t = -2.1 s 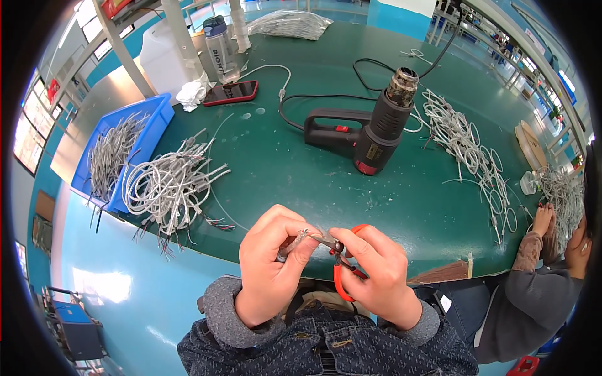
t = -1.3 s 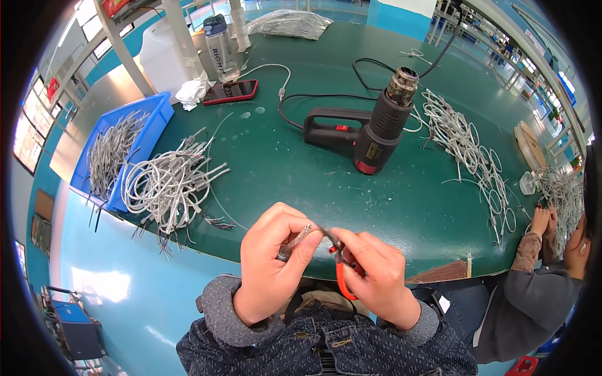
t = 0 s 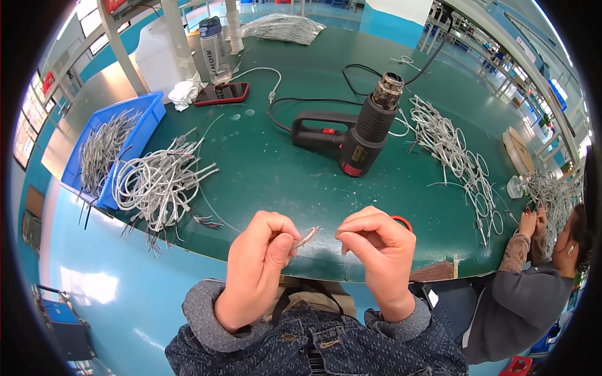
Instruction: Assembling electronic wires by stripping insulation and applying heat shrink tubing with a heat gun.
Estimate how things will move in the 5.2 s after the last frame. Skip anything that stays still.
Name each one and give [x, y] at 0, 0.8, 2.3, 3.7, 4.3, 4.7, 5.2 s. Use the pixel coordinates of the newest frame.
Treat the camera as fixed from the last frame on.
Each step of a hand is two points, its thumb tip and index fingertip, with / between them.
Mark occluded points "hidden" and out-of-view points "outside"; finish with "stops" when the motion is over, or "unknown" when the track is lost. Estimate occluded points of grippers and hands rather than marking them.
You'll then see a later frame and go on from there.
silver braided cable: [303, 241] [302, 248] [307, 246] [309, 246] [301, 225] [304, 228] [303, 245]
left hand: [294, 238]/[302, 229] [299, 254]/[303, 247] [300, 249]/[306, 253] [300, 250]/[306, 255] [321, 221]/[322, 213] [327, 227]/[328, 214] [329, 240]/[333, 225]
right hand: [342, 236]/[343, 230] [332, 241]/[331, 235] [328, 241]/[326, 232] [338, 229]/[325, 230] [360, 216]/[357, 196] [350, 222]/[354, 204] [337, 234]/[346, 233]

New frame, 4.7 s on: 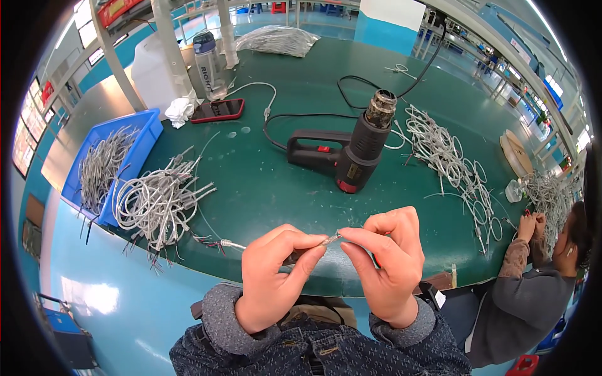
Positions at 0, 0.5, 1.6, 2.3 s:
silver braided cable: [299, 252] [298, 268] [299, 268] [308, 159]
left hand: [322, 249]/[323, 238] [324, 262]/[327, 248] [325, 264]/[327, 251] [330, 129]/[339, 126]
right hand: [344, 244]/[347, 229] [332, 257]/[339, 257] [341, 254]/[337, 250] [414, 193]/[412, 185]

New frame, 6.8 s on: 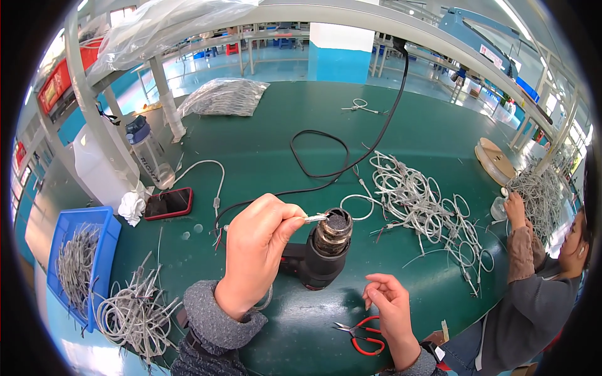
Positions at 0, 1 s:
silver braided cable: [282, 249] outside
left hand: [303, 220]/[297, 216] [269, 343]/[283, 340]

